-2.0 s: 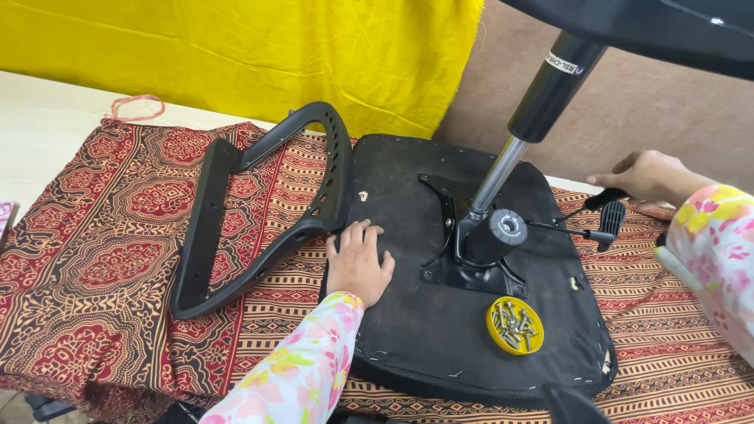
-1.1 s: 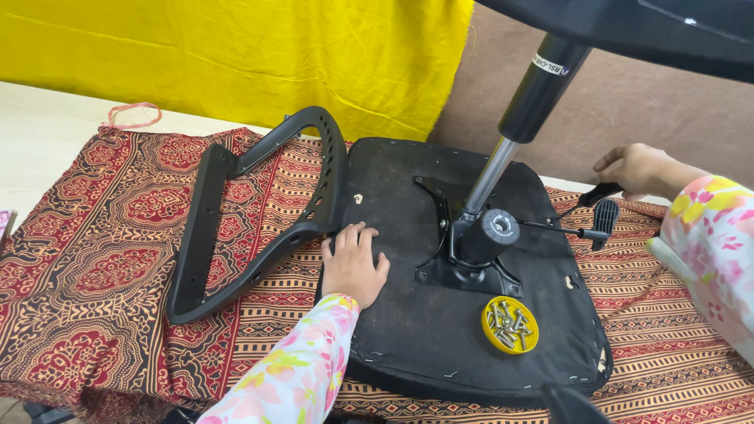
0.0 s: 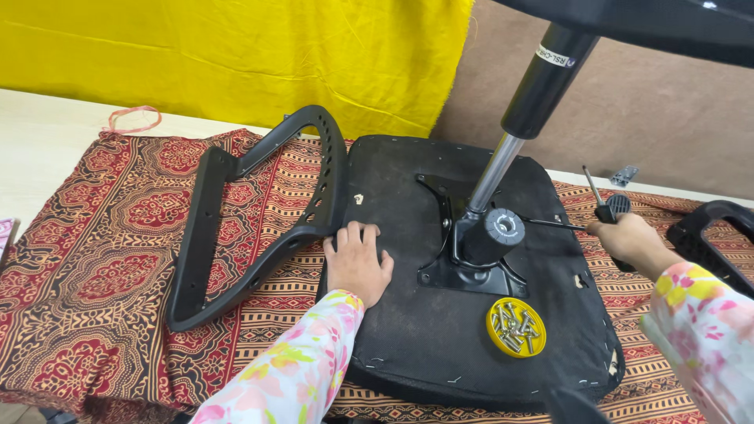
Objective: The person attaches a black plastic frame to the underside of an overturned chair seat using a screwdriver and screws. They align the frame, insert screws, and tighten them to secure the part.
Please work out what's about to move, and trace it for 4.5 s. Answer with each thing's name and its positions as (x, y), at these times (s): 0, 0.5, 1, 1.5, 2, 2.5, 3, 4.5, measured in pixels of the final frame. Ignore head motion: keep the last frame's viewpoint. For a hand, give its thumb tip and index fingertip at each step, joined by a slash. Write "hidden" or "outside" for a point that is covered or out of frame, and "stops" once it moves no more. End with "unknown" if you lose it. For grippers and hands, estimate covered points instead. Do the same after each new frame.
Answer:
black-handled screwdriver: (606, 214) (589, 197) (570, 195) (562, 195) (555, 193) (551, 198) (547, 196) (599, 172)
left hand: (384, 255)/(374, 233) (392, 229)/(395, 220) (397, 221)/(395, 211) (401, 220)/(396, 208) (402, 218)/(396, 206) (402, 219)/(397, 206) (402, 220)/(396, 207) (404, 214)/(397, 200)
right hand: (589, 229)/(603, 235) (573, 206)/(584, 207) (563, 213)/(578, 207) (569, 211)/(574, 205) (565, 207)/(567, 200) (559, 211)/(564, 207) (552, 219)/(563, 207) (576, 187)/(589, 196)

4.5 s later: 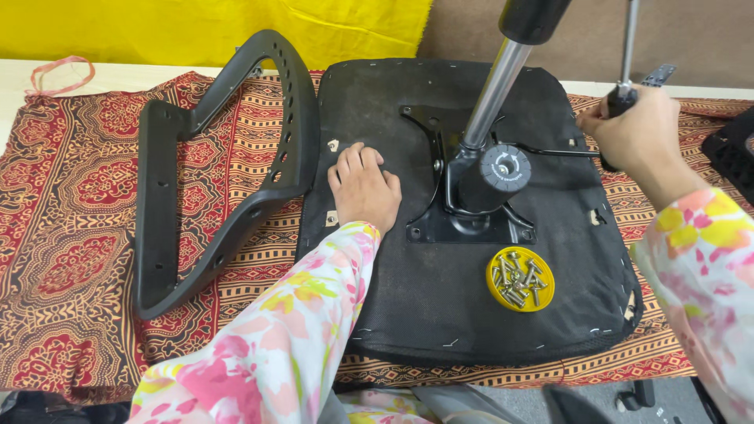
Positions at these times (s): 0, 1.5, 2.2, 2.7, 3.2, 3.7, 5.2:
black-handled screwdriver: (622, 97) (596, 277) (468, 302) (458, 246) (438, 194) (439, 159) (393, 164)
black plastic armrest frame with holes: (229, 171) (229, 171) (232, 185) (256, 192) (336, 194) (344, 196) (350, 196)
left hand: (387, 176)/(378, 161) (384, 206)/(374, 173) (270, 206)/(285, 220) (331, 203)/(323, 215) (443, 225)/(366, 224) (452, 226)/(379, 223) (443, 223)/(386, 210)
right hand: (592, 119)/(609, 129) (556, 267)/(568, 291) (427, 317)/(459, 323) (455, 277)/(438, 221) (459, 219)/(437, 174) (432, 155)/(450, 108) (383, 152)/(395, 117)

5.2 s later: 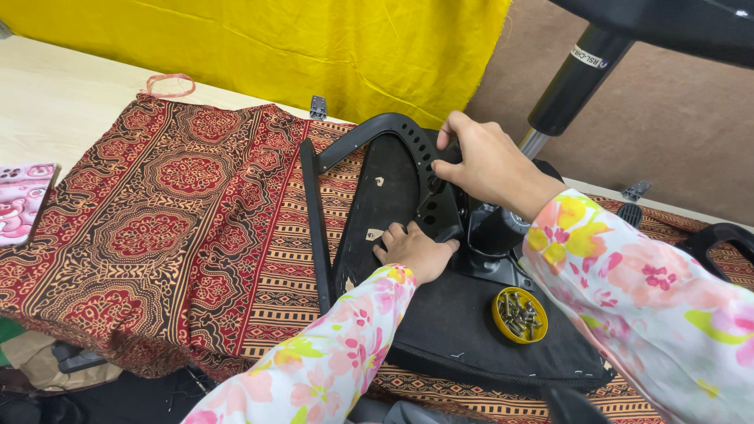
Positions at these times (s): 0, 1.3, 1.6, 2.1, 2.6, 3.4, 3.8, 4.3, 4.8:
left hand: (458, 244)/(408, 227) (461, 244)/(411, 210) (461, 246)/(411, 212) (460, 245)/(409, 219) stops
right hand: (435, 168)/(449, 144) (433, 163)/(445, 141) (433, 174)/(435, 148) (430, 158)/(439, 147) (423, 154)/(438, 143) (434, 159)/(434, 143) (426, 151)/(437, 138) (427, 151)/(438, 134) (420, 150)/(437, 131)

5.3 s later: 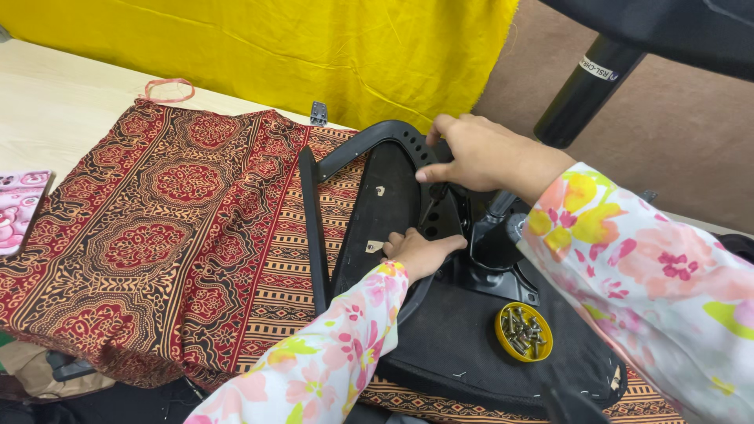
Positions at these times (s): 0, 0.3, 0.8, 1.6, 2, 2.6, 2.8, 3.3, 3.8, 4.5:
right hand: (426, 171)/(434, 144) (439, 179)/(428, 155) (441, 179)/(429, 153) (422, 157)/(437, 140) (425, 177)/(427, 146) (420, 178)/(423, 150) (430, 157)/(441, 143) (425, 158)/(436, 140) (433, 162)/(446, 146) (442, 172)/(429, 153)

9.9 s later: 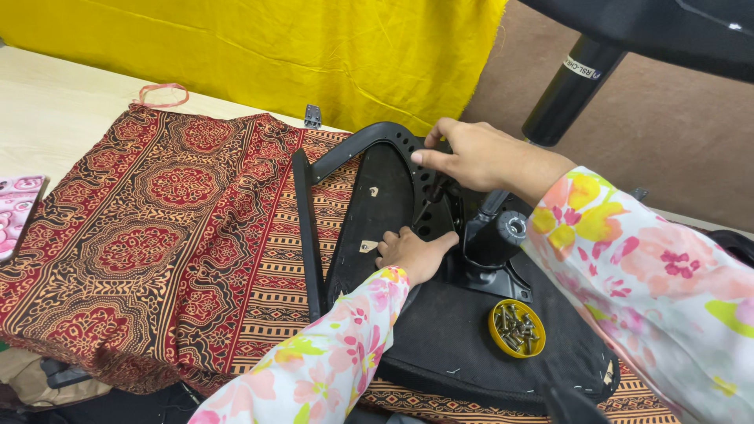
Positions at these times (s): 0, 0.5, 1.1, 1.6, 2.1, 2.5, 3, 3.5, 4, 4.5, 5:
right hand: (429, 162)/(443, 152) (420, 166)/(433, 145) (429, 162)/(442, 148) (436, 163)/(449, 152) (424, 163)/(442, 151) (438, 188)/(426, 161) (447, 175)/(438, 154) (442, 176)/(434, 158) (438, 175)/(432, 160) (436, 169)/(432, 156) (441, 159)/(454, 156)

